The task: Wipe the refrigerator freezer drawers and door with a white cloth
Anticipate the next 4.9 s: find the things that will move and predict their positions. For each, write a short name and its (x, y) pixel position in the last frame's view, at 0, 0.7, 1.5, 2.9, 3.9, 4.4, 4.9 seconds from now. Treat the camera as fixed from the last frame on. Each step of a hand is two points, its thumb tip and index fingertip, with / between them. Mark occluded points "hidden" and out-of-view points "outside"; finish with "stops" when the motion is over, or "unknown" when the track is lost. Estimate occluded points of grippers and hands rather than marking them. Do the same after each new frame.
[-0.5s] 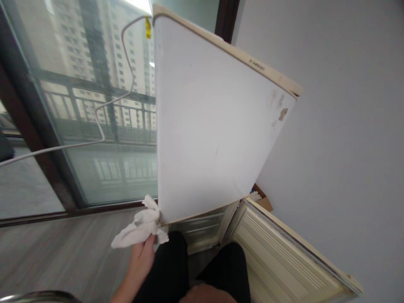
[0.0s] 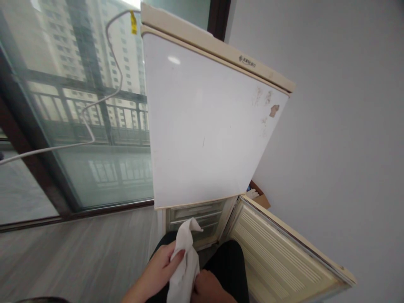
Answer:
white cloth: (184, 263) (184, 226) (203, 258) (237, 281) (254, 257) (241, 247) (224, 261)
folding stool with gray fabric seat: hidden hidden hidden (203, 277) (199, 290) hidden hidden
left hand: (184, 251)/(182, 261) (172, 217)/(175, 214) (202, 275)/(203, 244) (178, 285)/(179, 290) (184, 294)/(181, 289) unknown

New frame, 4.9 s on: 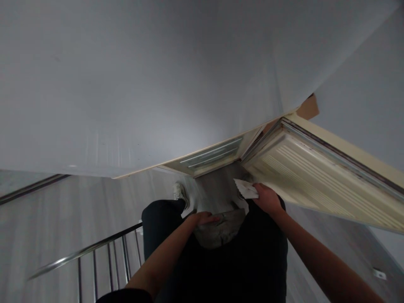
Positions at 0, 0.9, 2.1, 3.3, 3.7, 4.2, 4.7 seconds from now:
white cloth: (246, 189) (216, 184) (225, 173) (237, 169) (239, 172) (236, 170) (232, 166)
shallow white freezer drawer: (211, 151) (211, 151) (211, 151) (211, 164) (212, 164) (209, 165) (204, 168)
right hand: (254, 195)/(252, 188) (215, 186)/(217, 184) (233, 164)/(227, 163) (249, 163)/(243, 160) (252, 166)/(244, 161) unknown

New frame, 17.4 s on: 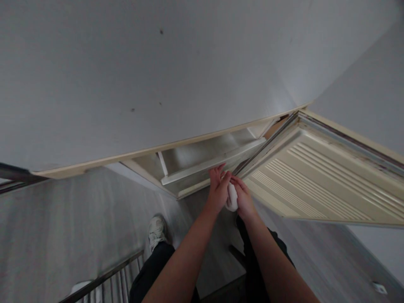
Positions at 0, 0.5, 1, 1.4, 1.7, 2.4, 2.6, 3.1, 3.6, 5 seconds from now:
white cloth: (232, 197) (226, 205) (237, 194) (221, 201) (220, 186) (214, 194) (215, 194) (218, 189) (237, 225) (220, 215)
shallow white freezer drawer: (211, 156) (202, 144) (204, 140) stops
left hand: (229, 172)/(222, 165) (219, 155)/(211, 151) (227, 163)/(223, 162) (216, 186)/(217, 185) (219, 198)/(220, 180) (220, 207)/(226, 199) (222, 207)/(229, 201) (228, 209)/(237, 206) (229, 220)/(235, 208) (234, 249)/(230, 220)
right hand: (232, 182)/(229, 177) (230, 193)/(227, 192) (243, 184)/(242, 184) (225, 189)/(225, 183) (232, 181)/(234, 178) (223, 186)/(228, 183) (223, 185)/(227, 183) (224, 185)/(227, 182) (235, 216)/(231, 209) (224, 194)/(216, 195)

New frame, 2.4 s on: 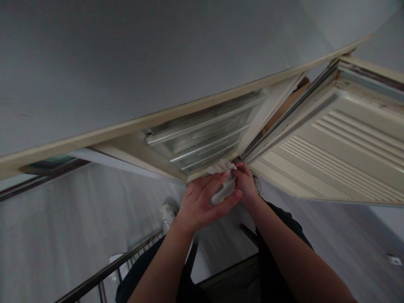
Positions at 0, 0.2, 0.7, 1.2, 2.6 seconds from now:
white cloth: (222, 181) (224, 181) (226, 175) (252, 219) (230, 204)
left hand: (230, 196)/(236, 187) (232, 196)/(241, 190) (239, 199)/(251, 196) (241, 211)/(248, 198) (250, 246)/(242, 211)
right hand: (232, 171)/(238, 167) (231, 170)/(236, 168) (233, 170)/(236, 166) (249, 208)/(244, 199) (233, 182)/(224, 183)

